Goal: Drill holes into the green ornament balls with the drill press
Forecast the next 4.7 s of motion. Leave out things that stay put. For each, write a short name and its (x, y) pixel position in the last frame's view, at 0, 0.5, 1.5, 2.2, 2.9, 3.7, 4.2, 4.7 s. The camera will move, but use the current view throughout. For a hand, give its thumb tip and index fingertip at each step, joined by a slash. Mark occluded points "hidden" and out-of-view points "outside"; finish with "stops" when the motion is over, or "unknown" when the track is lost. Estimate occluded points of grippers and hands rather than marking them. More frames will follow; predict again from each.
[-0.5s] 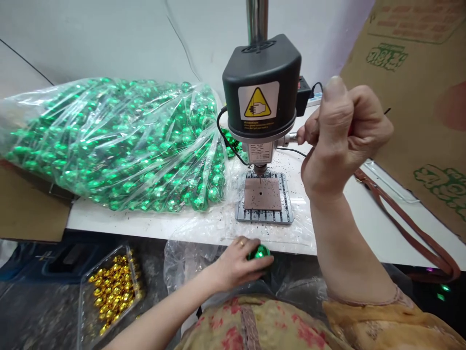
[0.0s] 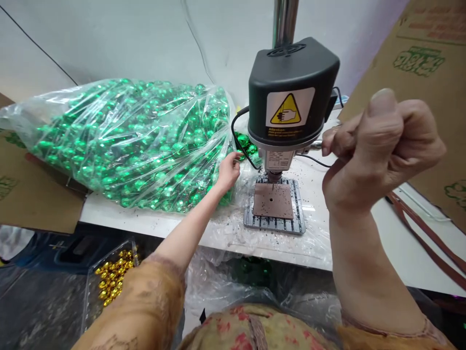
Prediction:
drill press feed lever: (320, 146) (321, 144) (331, 149) (332, 147) (324, 155) (322, 154) (322, 154) (328, 144)
green ornament ball: hidden hidden (264, 190) (271, 193) (273, 195) (273, 195) (273, 194) (266, 214)
right hand: (378, 99)/(358, 151) (376, 100)/(354, 152) (378, 107)/(361, 155) (385, 90)/(360, 146) (364, 139)/(349, 181) (344, 167)/(342, 196) (341, 167)/(342, 198) (381, 76)/(365, 137)

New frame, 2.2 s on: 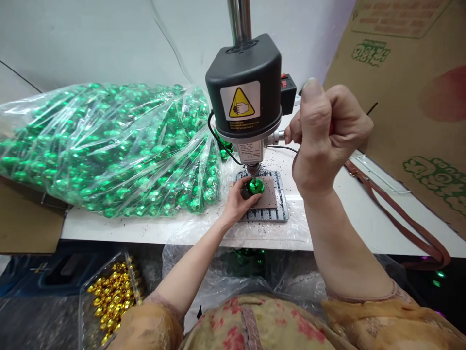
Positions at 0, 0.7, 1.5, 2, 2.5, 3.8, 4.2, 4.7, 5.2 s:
drill press feed lever: (286, 136) (282, 145) (284, 144) (285, 144) (284, 133) (277, 133) (280, 134) (289, 131) (297, 129)
green ornament ball: (256, 187) (257, 188) (257, 188) (257, 188) (250, 207) hidden hidden hidden hidden
green ornament ball: hidden hidden hidden hidden hidden (224, 151) (235, 192) (247, 186) (252, 187)
left hand: (260, 194)/(252, 179) (263, 195)/(254, 180) (263, 195)/(254, 180) (263, 195)/(254, 180) (256, 219)/(251, 204) (229, 153)/(225, 144) (237, 196)/(234, 182) (251, 193)/(246, 178) (258, 193)/(252, 177)
right hand: (313, 82)/(311, 133) (308, 127)/(308, 166) (300, 153)/(307, 181) (298, 154)/(307, 182) (310, 70)/(314, 125) (313, 87)/(303, 132) (314, 87)/(312, 137) (311, 83)/(309, 137) (316, 76)/(305, 133)

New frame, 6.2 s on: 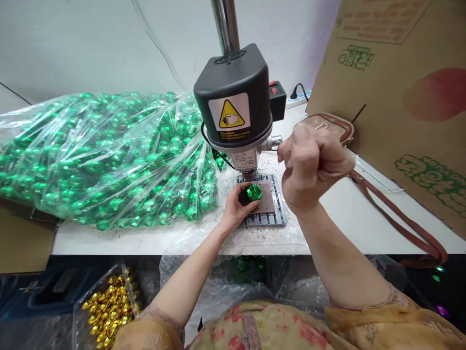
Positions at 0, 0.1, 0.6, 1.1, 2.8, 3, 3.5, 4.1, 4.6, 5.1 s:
drill press feed lever: (278, 146) (277, 147) (277, 147) (279, 148) (271, 139) (271, 138) (276, 141) stops
green ornament ball: hidden hidden hidden hidden (221, 157) (214, 163) (231, 186) (238, 190) (247, 187) (252, 191)
left hand: (259, 199)/(251, 185) (258, 199)/(251, 185) (259, 200)/(249, 186) (259, 200)/(249, 186) (228, 159)/(224, 155) (222, 167)/(215, 156) (228, 182)/(229, 176) (242, 188)/(234, 180) (250, 193)/(241, 181) (256, 199)/(248, 183)
right hand: (299, 130)/(297, 169) (301, 138)/(300, 175) (297, 146)/(304, 179) (290, 165)/(300, 190) (299, 79)/(300, 129) (299, 80)/(300, 129) (294, 85)/(306, 131) (296, 88)/(301, 135) (305, 94)/(300, 138) (301, 95)/(303, 141)

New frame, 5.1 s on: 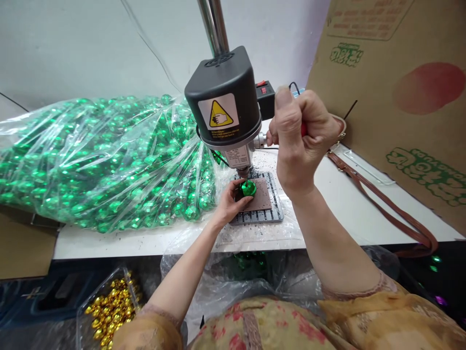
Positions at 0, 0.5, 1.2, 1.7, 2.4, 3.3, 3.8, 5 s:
drill press feed lever: (267, 139) (266, 140) (265, 148) (265, 149) (265, 148) (260, 140) (260, 139) (265, 143)
green ornament ball: hidden hidden hidden hidden hidden hidden (215, 156) (242, 187)
left hand: (253, 197)/(245, 181) (256, 195)/(246, 183) (255, 195)/(247, 183) (255, 195)/(247, 184) (256, 195)/(247, 183) (211, 175)/(218, 170) (222, 157)/(219, 152) (245, 188)/(240, 179)
right hand: (282, 95)/(289, 138) (277, 89)/(285, 135) (283, 136)/(290, 167) (283, 148)/(294, 177) (287, 136)/(295, 171) (282, 92)/(287, 135) (283, 99)/(288, 143) (280, 95)/(288, 140)

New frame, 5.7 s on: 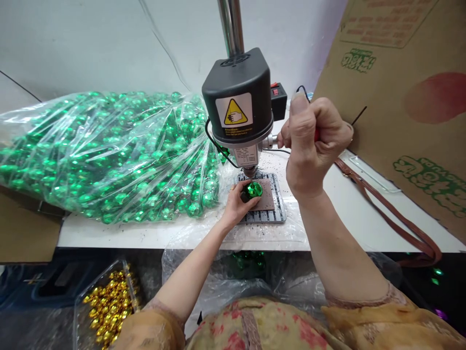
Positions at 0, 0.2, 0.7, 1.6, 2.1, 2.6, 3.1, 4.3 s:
green ornament ball: (254, 191) (255, 190) (254, 191) (255, 191) (255, 226) hidden hidden hidden
left hand: (260, 197)/(252, 181) (260, 197)/(252, 181) (260, 196)/(252, 182) (260, 196)/(252, 182) (265, 233)/(255, 215) (215, 185)/(222, 182) (244, 159)/(240, 154) (249, 190)/(246, 175)
right hand: (296, 98)/(301, 140) (298, 113)/(300, 153) (297, 140)/(303, 169) (287, 163)/(297, 188) (298, 94)/(301, 136) (298, 103)/(300, 145) (296, 104)/(299, 146) (297, 109)/(299, 152)

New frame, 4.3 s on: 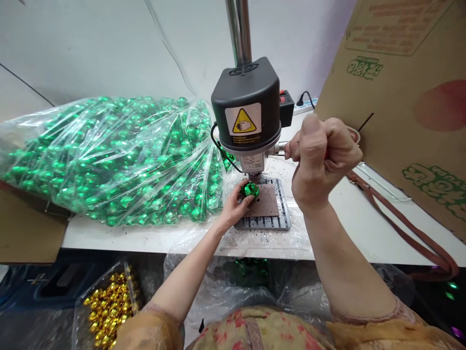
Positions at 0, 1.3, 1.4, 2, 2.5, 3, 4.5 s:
green ornament ball: (250, 192) (259, 196) (259, 196) (259, 195) (259, 196) (261, 264) hidden
left hand: (254, 195)/(250, 179) (264, 202)/(255, 188) (264, 202)/(255, 188) (265, 201)/(256, 188) (265, 202)/(256, 188) (268, 277)/(276, 261) (227, 196)/(243, 202)
right hand: (308, 119)/(308, 160) (308, 136)/(309, 169) (308, 141)/(308, 174) (303, 159)/(310, 187) (303, 156)/(314, 188) (306, 92)/(311, 137) (309, 103)/(309, 146)

